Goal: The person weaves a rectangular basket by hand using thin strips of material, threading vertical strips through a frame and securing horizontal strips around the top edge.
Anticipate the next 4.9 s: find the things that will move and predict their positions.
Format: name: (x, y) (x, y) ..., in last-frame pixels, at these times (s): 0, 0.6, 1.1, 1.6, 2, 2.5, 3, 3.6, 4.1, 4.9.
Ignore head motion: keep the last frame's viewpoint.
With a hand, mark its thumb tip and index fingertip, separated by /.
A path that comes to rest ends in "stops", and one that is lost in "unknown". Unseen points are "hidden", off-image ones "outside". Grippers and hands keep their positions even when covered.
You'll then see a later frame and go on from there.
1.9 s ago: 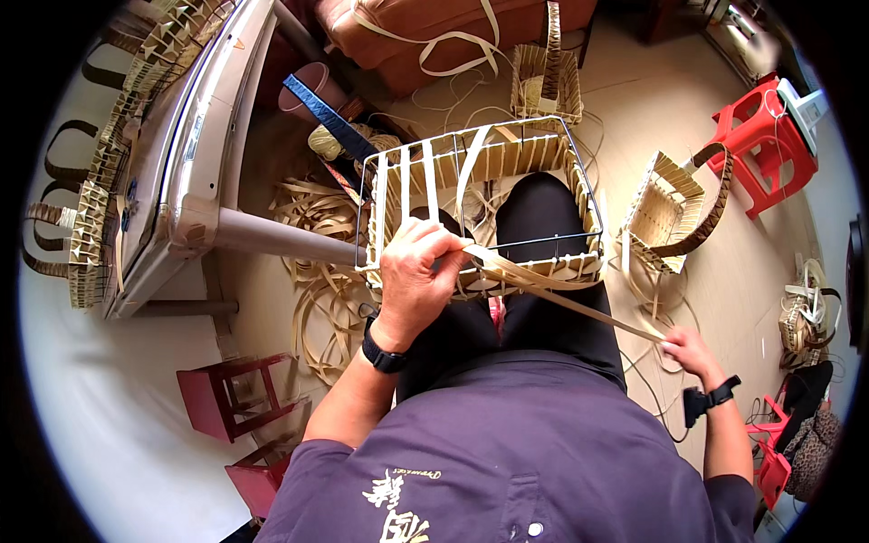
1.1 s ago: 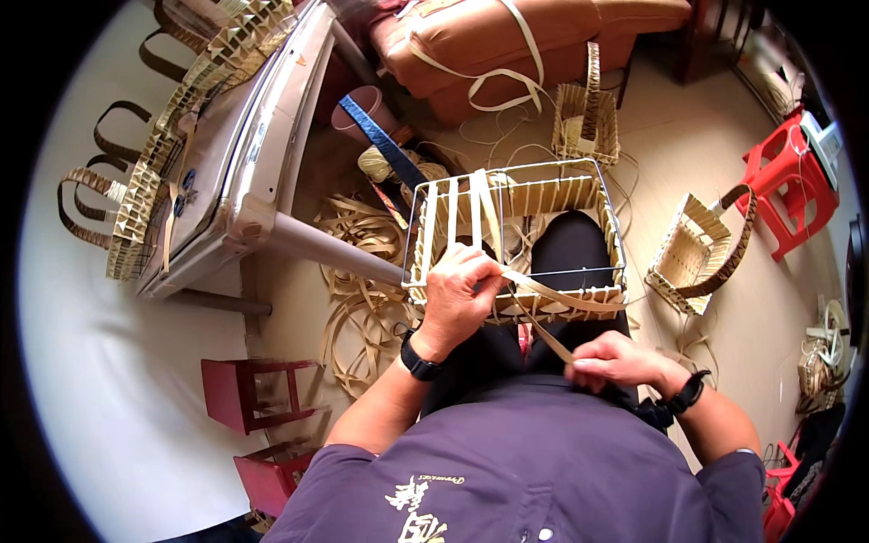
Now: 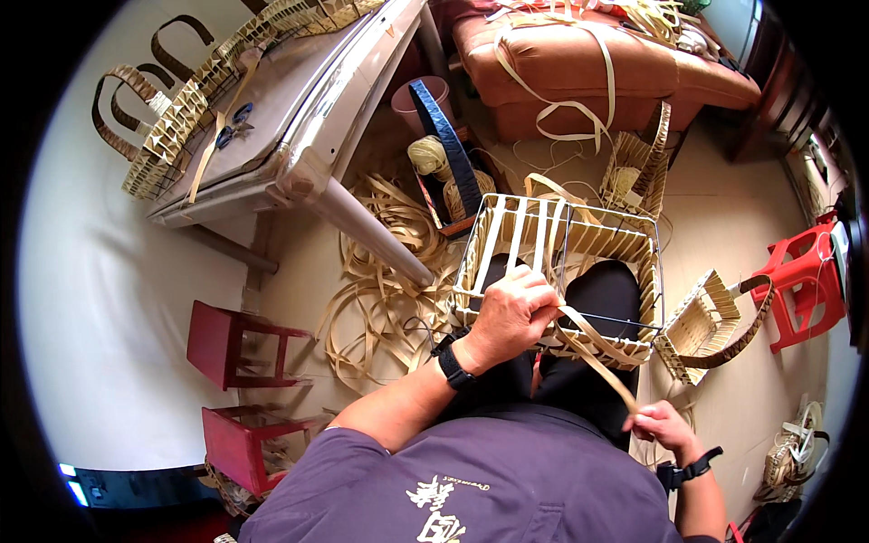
rectangular wire-frame woven basket: (559, 276) (558, 276) (559, 274) (558, 276) (560, 285) (563, 294) (565, 294) (578, 294) (571, 294) (567, 271)
long flat beige weaving strip: (600, 367) (600, 325) (601, 300) (628, 188) (587, 178) (585, 230) (586, 235) (606, 242) (597, 256) (577, 275)
left hand: (569, 325)/(564, 321) (572, 322)/(565, 317) (573, 318)/(565, 316) (608, 247)/(592, 242) (600, 213)/(586, 204) (593, 219)/(597, 213) (599, 226)/(596, 219) (615, 224)/(602, 226) (594, 231)/(592, 215) (578, 330)/(580, 307)
right hand: (646, 430)/(639, 438) (672, 402)/(680, 389) (655, 322)/(644, 300) (677, 136)/(684, 141) (602, 140)/(607, 140) (592, 163)/(595, 155) (592, 162)/(593, 148) (609, 246)/(597, 218) (601, 298)/(594, 310) (586, 290)/(574, 300)

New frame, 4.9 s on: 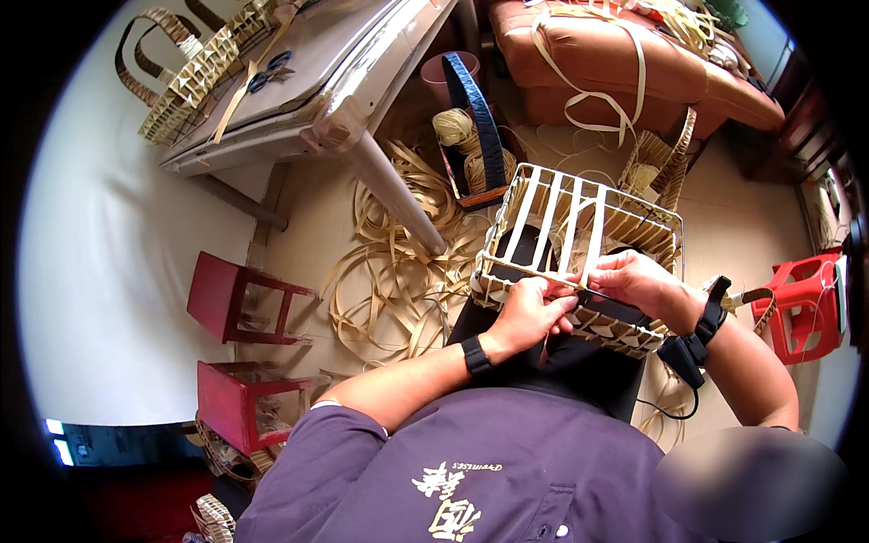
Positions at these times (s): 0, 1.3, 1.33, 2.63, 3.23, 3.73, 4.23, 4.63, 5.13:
long flat beige weaving strip: (591, 261) (545, 348) (545, 348) (585, 309) (595, 269) (583, 252) (586, 268) (573, 261) (578, 251)
left hand: (585, 315)/(589, 292) (561, 306)/(579, 286) (565, 308)/(583, 286) (582, 301)/(583, 296) (591, 338)/(582, 334) (423, 177)/(405, 162) (593, 369)/(589, 363) (554, 352)/(566, 307) (575, 297)/(586, 284)
right hand: (598, 275)/(585, 285) (567, 316)/(560, 328) (567, 316)/(560, 328) (617, 270)/(605, 287) (615, 216)/(598, 214) (602, 218)/(588, 218) (601, 220)/(583, 221) stops

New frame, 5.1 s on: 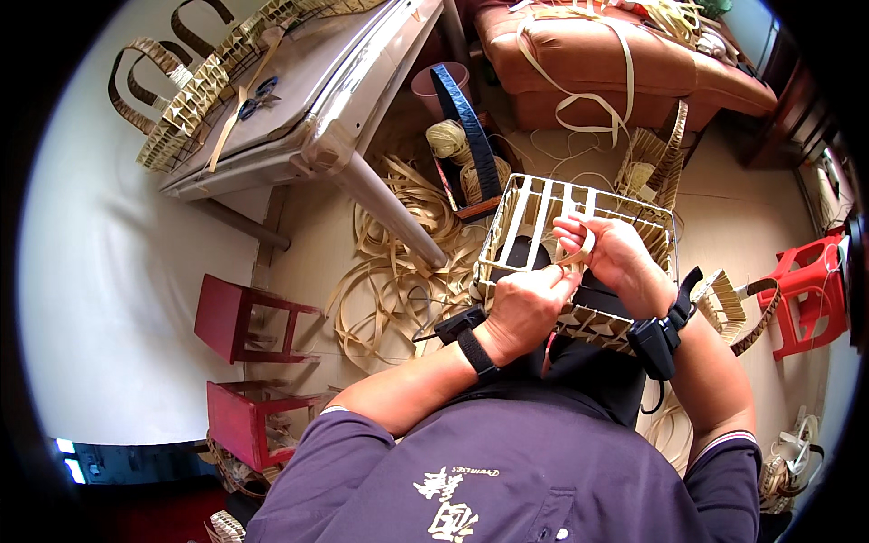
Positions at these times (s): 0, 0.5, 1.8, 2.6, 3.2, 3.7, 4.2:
long flat beige weaving strip: (576, 257) (561, 219) (569, 291) (571, 328) (592, 300) (608, 292) (607, 283)
right hand: (592, 225)/(575, 228) (636, 283)/(624, 299) (580, 305)/(568, 306) (579, 307)/(567, 306) (595, 340)/(591, 301) (600, 340)/(594, 306) (595, 322)/(588, 299)

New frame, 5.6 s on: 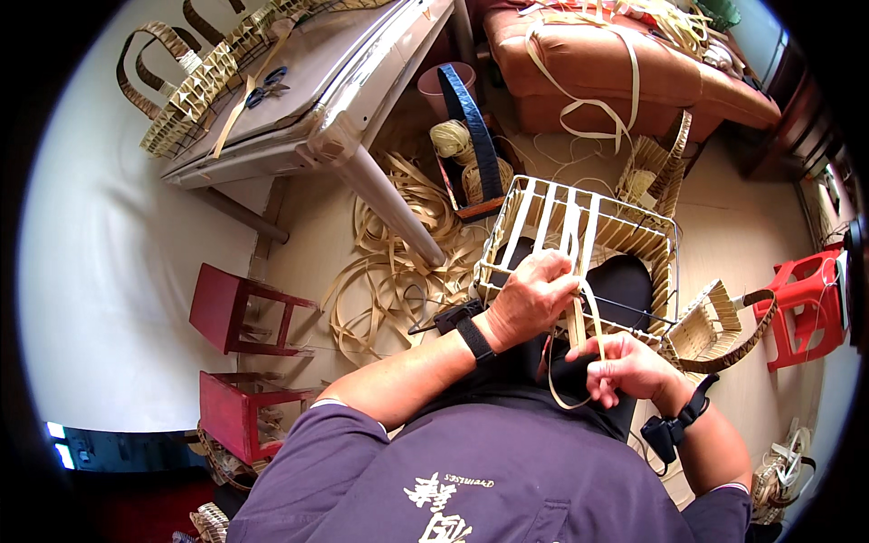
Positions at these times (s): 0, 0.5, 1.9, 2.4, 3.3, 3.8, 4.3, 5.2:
long flat beige weaving strip: (595, 326) (620, 354) (626, 337) (616, 302) (605, 375) (607, 386) (584, 323) (583, 344)
left hand: (580, 309)/(586, 298) (586, 307)/(586, 305) (582, 299)/(580, 300) (578, 297)/(577, 298) (555, 300)/(560, 298) (565, 297)/(563, 298) (568, 302)/(565, 299) (575, 302)/(583, 285)
right hand: (598, 375)/(578, 364) (662, 456)/(639, 437) (703, 403)/(696, 372) (582, 340)/(566, 322) (645, 504)/(639, 501) (700, 494)/(702, 475) (610, 330)/(608, 312) (624, 401)/(631, 404)

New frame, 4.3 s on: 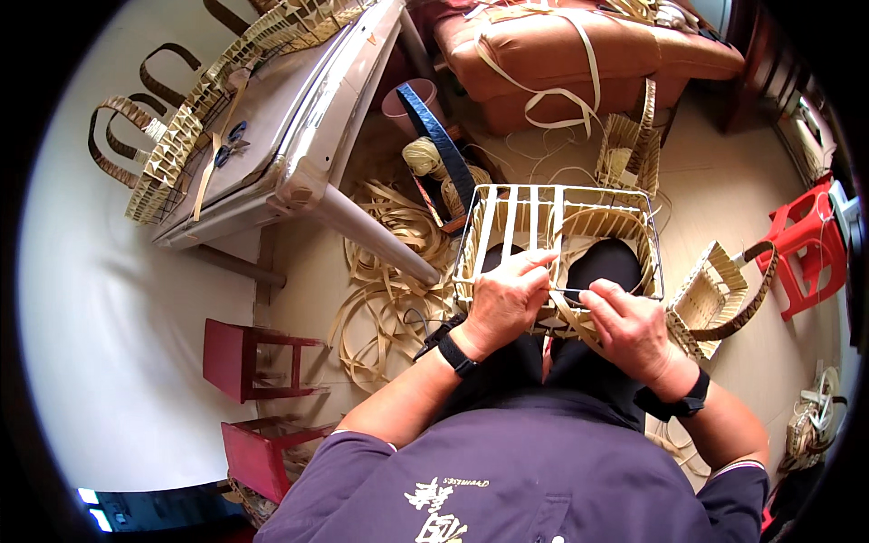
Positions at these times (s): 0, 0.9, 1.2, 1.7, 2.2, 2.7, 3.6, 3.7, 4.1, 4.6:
long flat beige weaving strip: (576, 320) (580, 341) (639, 310) (585, 331) (584, 340) (599, 344) (607, 205) (628, 178) (639, 242) (574, 318)
left hand: (556, 302)/(552, 300) (562, 301)/(568, 283) (567, 300)/(565, 295) (562, 295)/(565, 284) (565, 299)/(567, 285) (567, 299)/(574, 284) (556, 299)/(561, 287) (560, 301)/(563, 290) (577, 297)/(581, 283) (571, 294)/(578, 281)
right hand: (604, 322)/(597, 305) (633, 389)/(641, 390) (727, 449)/(725, 442) (614, 346)/(615, 331) (634, 381)/(638, 384) (677, 350)/(675, 324) (678, 245)/(673, 246) (704, 226)/(697, 228) (759, 342)/(762, 326) (583, 352)/(581, 333)

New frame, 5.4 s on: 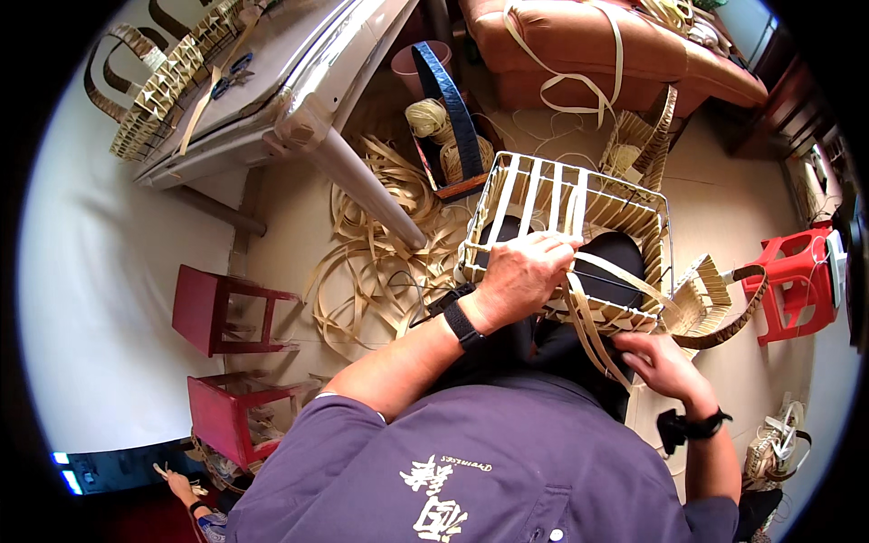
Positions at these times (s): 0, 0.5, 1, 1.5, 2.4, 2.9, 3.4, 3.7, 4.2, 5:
long flat beige weaving strip: (591, 333) (600, 348) (553, 312) (587, 357) (588, 357) (574, 316) (583, 329) (572, 314) (591, 345) (604, 360)
left hand: (575, 279)/(576, 273) (570, 284)/(571, 281) (553, 278)/(553, 275) (569, 284)/(578, 275) (575, 284)/(575, 276) (562, 280)/(559, 279) (568, 281)/(567, 278) (562, 282)/(560, 280) (571, 284)/(569, 282) (575, 285)/(573, 285)
right hand: (635, 368)/(626, 345) (675, 411)/(670, 410) (549, 330)/(548, 338) (671, 437)/(671, 429) (669, 420)/(670, 416) (607, 362)/(613, 367) (606, 347)/(598, 347) (597, 349)/(599, 356) (646, 389)/(639, 381) (691, 450)/(686, 446)

